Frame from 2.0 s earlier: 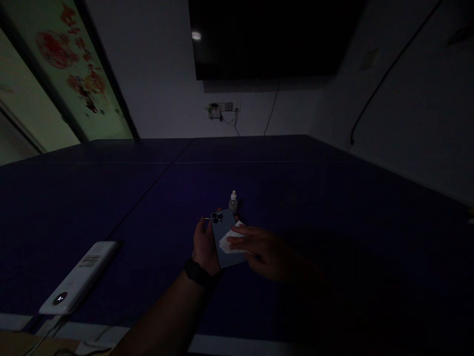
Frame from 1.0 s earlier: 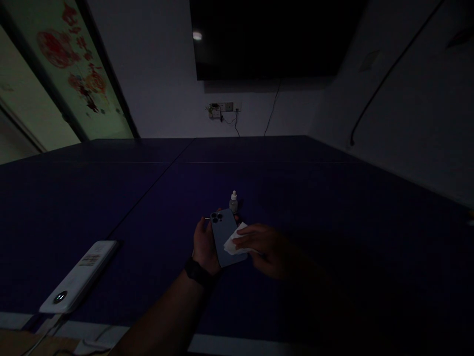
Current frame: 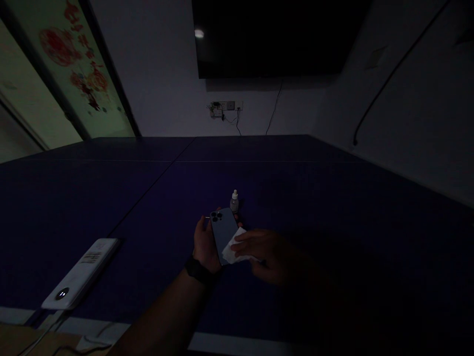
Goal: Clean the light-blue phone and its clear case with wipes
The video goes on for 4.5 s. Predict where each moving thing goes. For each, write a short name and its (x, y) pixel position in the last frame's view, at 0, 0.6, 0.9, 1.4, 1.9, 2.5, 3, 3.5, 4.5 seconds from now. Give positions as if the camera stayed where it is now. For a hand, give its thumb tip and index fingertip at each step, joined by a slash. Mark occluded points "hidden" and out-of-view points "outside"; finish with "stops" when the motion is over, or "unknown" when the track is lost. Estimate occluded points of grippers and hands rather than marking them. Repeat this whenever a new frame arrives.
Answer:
light-blue phone: (227, 236) (233, 239) (233, 240) (231, 238) (230, 237) (229, 235) (231, 236) (229, 235) (238, 248)
white wipe: (234, 248) (240, 231) (233, 241) (228, 244) (229, 259) (228, 254) (234, 251) (230, 249) (234, 239)
right hand: (255, 259)/(236, 256) (248, 236)/(233, 227) (239, 256)/(219, 248) (242, 255)/(220, 244) (243, 274)/(218, 271) (244, 270)/(221, 267) (246, 270)/(225, 271) (242, 269)/(222, 263) (245, 255)/(225, 247)

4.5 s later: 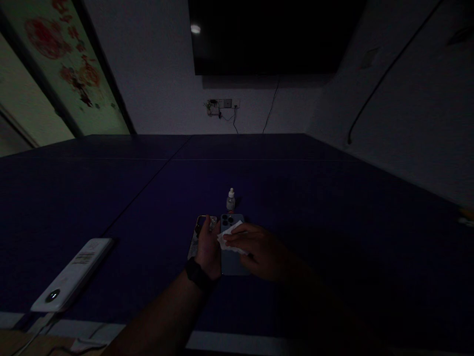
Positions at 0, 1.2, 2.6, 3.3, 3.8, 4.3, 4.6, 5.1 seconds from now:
light-blue phone: (234, 246) (232, 244) (229, 236) (223, 233) (223, 233) (221, 234) stops
white wipe: (230, 237) (229, 235) (224, 246) (229, 247) (223, 248) (234, 241) (233, 237) (231, 245)
left hand: (212, 215)/(233, 215) (209, 216)/(230, 212) (204, 216)/(226, 211) (200, 214)/(221, 209) (201, 214)/(222, 209) (198, 213)/(219, 207) (198, 213)/(219, 208) (197, 214)/(217, 210)
right hand: (241, 254)/(221, 246) (240, 256)/(217, 244) (236, 266)/(213, 259) (244, 266)/(223, 263) (240, 265)/(219, 261) (242, 262)/(224, 256) (242, 256)/(226, 249) (243, 262)/(228, 257)

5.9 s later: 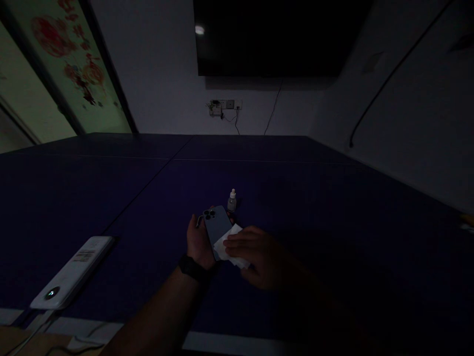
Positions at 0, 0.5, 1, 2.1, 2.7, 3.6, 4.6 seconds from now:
light-blue phone: (219, 232) (223, 233) (234, 245) (240, 250) (242, 253) (237, 244) (251, 251)
white wipe: (230, 246) (223, 250) (230, 236) (247, 219) (243, 217) (255, 229) (258, 243)
left hand: (198, 214)/(216, 209) (201, 214)/(222, 209) (210, 216)/(231, 216) (218, 212)/(243, 214) (222, 214)/(246, 217) (216, 212)/(235, 211) (239, 232)/(243, 231)
right hand: (240, 268)/(222, 260) (234, 269)/(218, 258) (238, 255)/(221, 247) (255, 228)/(242, 219) (253, 223)/(238, 217) (252, 218)/(246, 222) (244, 231)/(246, 232)

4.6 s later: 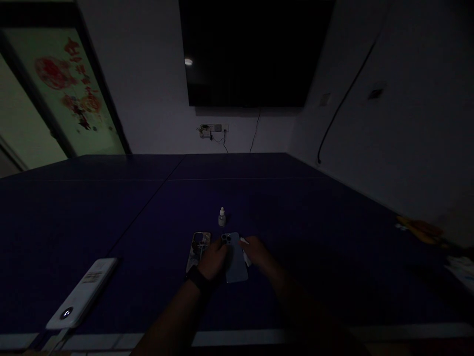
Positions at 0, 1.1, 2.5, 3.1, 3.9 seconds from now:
clear patterned phone case: (199, 250) (199, 250) (201, 255) (234, 260) (231, 264)
white wipe: (246, 253) (246, 227) (240, 219) stops
left hand: (228, 244)/(231, 244) (242, 260)/(226, 243) (203, 276)/(195, 252) (241, 283)/(226, 255) (241, 282)/(227, 250)
right hand: (233, 244)/(235, 244) (245, 218)/(247, 216) (201, 231)/(202, 227) (228, 235)/(230, 231) (217, 243)/(225, 230)

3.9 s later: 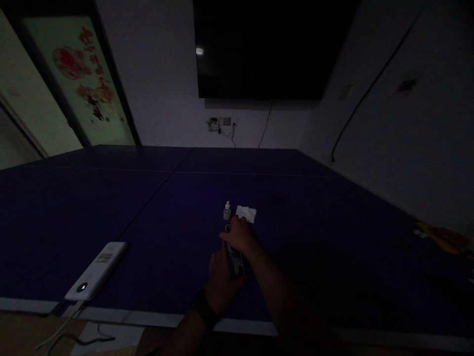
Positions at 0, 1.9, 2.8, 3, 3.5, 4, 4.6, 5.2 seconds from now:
light-blue phone: (236, 257) (230, 247) (228, 250) (229, 251) (233, 259) (229, 253) (218, 243) (224, 245)
clear patterned phone case: (235, 256) (230, 248) (228, 250) (229, 251) (233, 259) (230, 252) (219, 243) (224, 245)
left hand: (243, 275)/(231, 243) (226, 254)/(227, 244) (221, 251)/(225, 244) (220, 251)/(225, 244) (222, 257)/(229, 248) (220, 252)/(218, 246) (209, 243)/(212, 237) (217, 246)/(223, 245)
right hand: (221, 236)/(230, 223) (241, 224)/(233, 229) (235, 228)/(233, 225) (235, 228)/(231, 225) (227, 234)/(228, 236) (238, 224)/(238, 230) (224, 241)/(224, 237) (224, 243)/(228, 255)

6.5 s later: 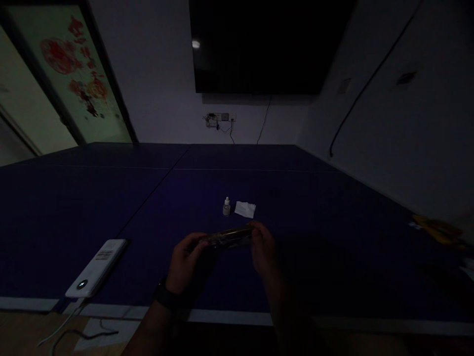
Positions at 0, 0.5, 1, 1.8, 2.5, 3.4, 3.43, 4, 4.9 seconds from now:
light-blue phone: (227, 237) (226, 243) (224, 249) (230, 244) (223, 249) stops
clear patterned phone case: (227, 239) (226, 245) (224, 249) (230, 244) (223, 249) stops
left hand: (207, 241)/(208, 239) (210, 238)/(211, 237) (213, 231)/(216, 230) (215, 241)/(215, 240) (213, 232)/(230, 237) (220, 237)/(224, 237) (220, 237)/(224, 236) (217, 237)/(222, 240) (193, 225)/(191, 216)
right hand: (249, 229)/(244, 229) (238, 242)/(237, 241) (234, 251)/(235, 255) (240, 250)/(238, 249) (229, 248)/(232, 237) (234, 243)/(231, 241) (234, 244)/(231, 241) (234, 245)/(232, 242) (259, 225)/(262, 216)

